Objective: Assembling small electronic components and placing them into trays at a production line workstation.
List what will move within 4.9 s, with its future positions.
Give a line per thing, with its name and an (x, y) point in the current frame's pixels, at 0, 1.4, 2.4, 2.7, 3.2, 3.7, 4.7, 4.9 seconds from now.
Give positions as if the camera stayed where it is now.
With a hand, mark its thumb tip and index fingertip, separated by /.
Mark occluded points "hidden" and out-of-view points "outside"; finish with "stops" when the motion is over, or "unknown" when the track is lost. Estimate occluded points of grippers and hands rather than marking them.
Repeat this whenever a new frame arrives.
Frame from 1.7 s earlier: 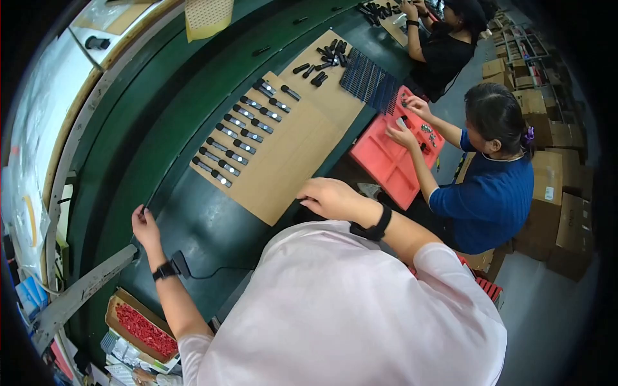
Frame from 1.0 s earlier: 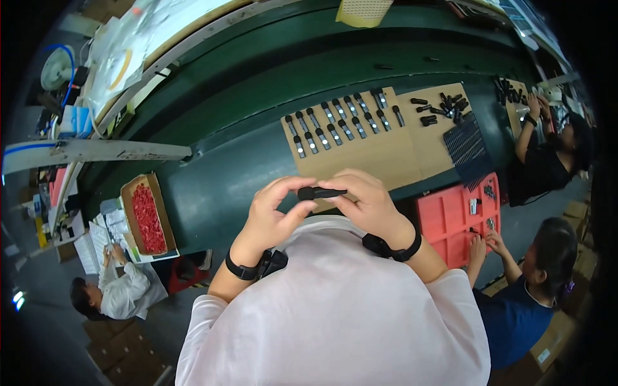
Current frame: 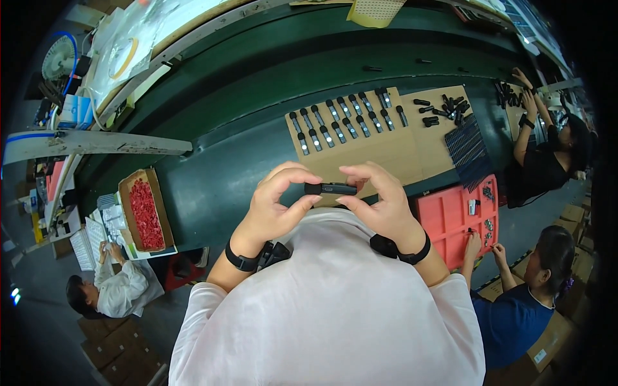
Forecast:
black mini microphone: (330, 189) (314, 166) stops
left hand: (317, 197)/(314, 179) (273, 187)/(271, 180) (279, 182)/(278, 179) (286, 180)/(284, 174) (292, 177)/(289, 173) (286, 185)/(284, 184) (409, 217)/(396, 211) (413, 218)/(399, 213)
right hand: (343, 198)/(345, 180) (319, 175)/(327, 171) (323, 173)/(337, 168) (347, 179)/(358, 175) (387, 226)/(389, 229) (383, 243)/(382, 248) (390, 248)/(400, 235) (391, 249)/(402, 235)

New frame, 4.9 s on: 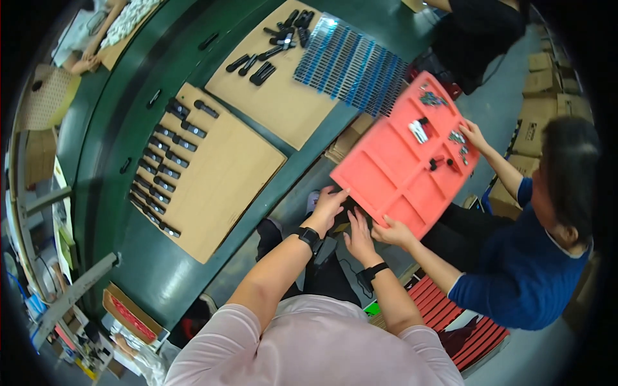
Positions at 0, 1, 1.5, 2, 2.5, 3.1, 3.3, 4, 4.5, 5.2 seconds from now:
brown cardboard sheet: hidden (360, 155) (368, 165) (424, 197) (88, 205) (69, 177) (60, 179) (57, 165) (55, 155) (55, 155)
pair of black mini microphones: hidden hidden hidden hidden hidden hidden hidden (110, 209) (117, 170) (133, 206)
left hand: (348, 189)/(334, 187) (309, 223)/(312, 221) (316, 222)/(317, 219) (320, 235)/(323, 198) (111, 210)/(115, 200) (80, 175)/(83, 166) (72, 170)/(75, 161) (123, 204)/(119, 198) (131, 166)/(126, 163) (173, 205)/(161, 188)
right hand: (346, 234)/(348, 213) (368, 173)/(368, 167) (393, 200)/(391, 190) (528, 245)/(521, 226) (329, 182)/(324, 149) (335, 246)/(336, 221) (332, 254)/(333, 231) (306, 278)/(305, 263) (285, 286)/(286, 275) (152, 190)/(154, 188)

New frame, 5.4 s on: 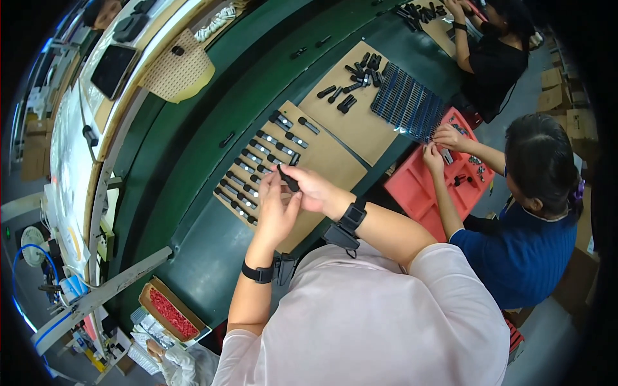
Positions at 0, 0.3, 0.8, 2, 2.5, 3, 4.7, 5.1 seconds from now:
pair of black mini microphones: (288, 179) (337, 140) (367, 123) (346, 145) stops
black mini microphone: (227, 139) (227, 139) (227, 139) (234, 265) (238, 289) (246, 286) (247, 279) (243, 283)
black foam microphone cap: hidden hidden hidden (231, 261) (236, 278) hidden hidden hidden
left hand: (294, 195)/(280, 174) (254, 183)/(247, 169) (207, 179)/(202, 173) (237, 260)/(230, 249) (245, 281)/(234, 272) (249, 277)/(238, 273) (242, 269)/(240, 263) (235, 274)/(238, 267)
right hand: (281, 167)/(273, 170) (328, 136)/(328, 135) (369, 127)/(372, 118) (261, 256)/(243, 241) (262, 274)/(246, 267) (268, 274)/(249, 265) (271, 268)/(262, 256) (271, 268)/(261, 256)

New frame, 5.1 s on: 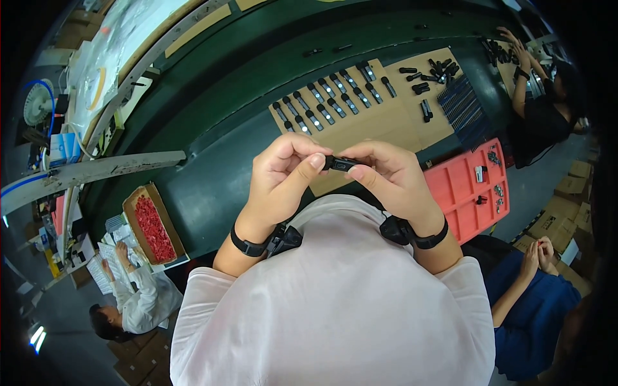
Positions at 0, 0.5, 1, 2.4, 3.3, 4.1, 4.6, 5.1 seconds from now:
black mini microphone: (338, 163) (341, 152) (327, 140) (338, 145) (401, 150) (433, 181) (426, 185) (423, 182)
black foam microphone cap: hidden hidden (305, 144) (315, 147) outside outside outside outside
left hand: (318, 159)/(323, 154) (324, 156)/(322, 145) (315, 149)/(312, 135) (316, 153)/(314, 135) outside (162, 0)/outside (144, 4)/outside (199, 68)/(202, 56)
right hand: (352, 172)/(342, 158) (353, 158)/(343, 151) (343, 147)/(333, 137) (348, 155)/(343, 130) (398, 155)/(399, 143) (426, 182)/(430, 179) (424, 187)/(426, 185) (422, 185)/(422, 182)

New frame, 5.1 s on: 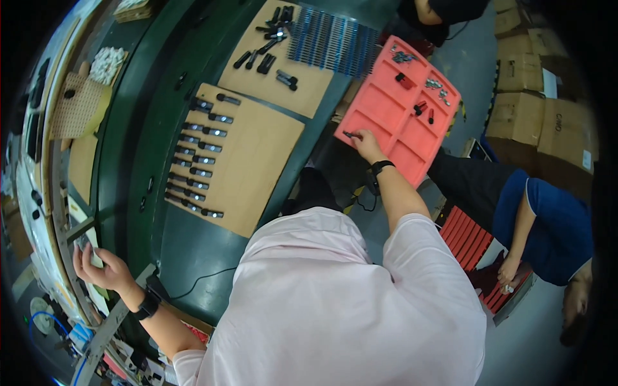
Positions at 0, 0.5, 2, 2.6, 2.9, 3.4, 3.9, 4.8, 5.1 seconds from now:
black mini microphone: (143, 204) (143, 204) (152, 213) (174, 270) (191, 293) (192, 293) (184, 260) (154, 185) (158, 173)
black mini microphone: (151, 184) (151, 184) (153, 207) (169, 267) (183, 299) (189, 305) (193, 264) (216, 211) (200, 219)
left hand: (91, 248)/(84, 243) (118, 245)/(114, 239) (152, 213)/(146, 213) (176, 270)/(161, 270) (193, 297)/(176, 296) (201, 300)/(184, 291) (188, 262)/(177, 258) (154, 184)/(150, 183) (158, 171)/(154, 172)
right hand: (355, 137)/(354, 133) (355, 137)/(354, 133) (366, 199)/(360, 192) (207, 255)/(185, 247) (198, 293)/(177, 288) (206, 290)/(184, 291) (214, 253)/(204, 245) (242, 205)/(241, 196) (265, 209)/(260, 199)

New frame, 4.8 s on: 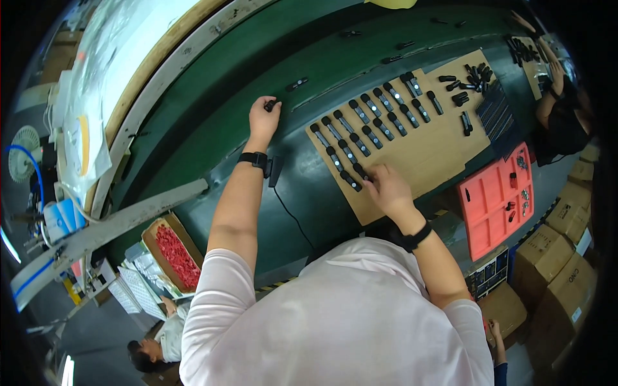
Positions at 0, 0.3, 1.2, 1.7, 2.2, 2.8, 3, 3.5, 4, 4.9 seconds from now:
black mini microphone: (270, 104) (278, 97) (306, 235) (323, 216) (221, 124) (268, 78) (271, 73) (273, 97) (302, 192) (271, 133)
black mini microphone: (297, 84) (291, 89) (370, 234) (376, 225) (374, 165) (375, 158) stops
black mini microphone: (351, 34) (351, 34) (351, 34) (351, 34) (351, 34) (351, 34) (291, 43) (299, 33) (364, 181) (396, 152)
left hand: (278, 103)/(272, 100) (284, 96)/(278, 93) (340, 222)/(333, 210) (352, 207)/(350, 195) (233, 125)/(231, 120) (277, 79)/(274, 76) (280, 72)/(273, 69) (286, 96)/(280, 93) (330, 181)/(322, 170) (284, 130)/(284, 127)
right hand: (370, 183)/(374, 175) (401, 201)/(404, 191) (359, 219)/(356, 201) (372, 209)/(368, 195) (373, 167)/(378, 162) (395, 182)/(401, 172) (422, 196)/(428, 188) (401, 163)/(403, 150) (351, 180)/(346, 158) (386, 160)/(391, 155)

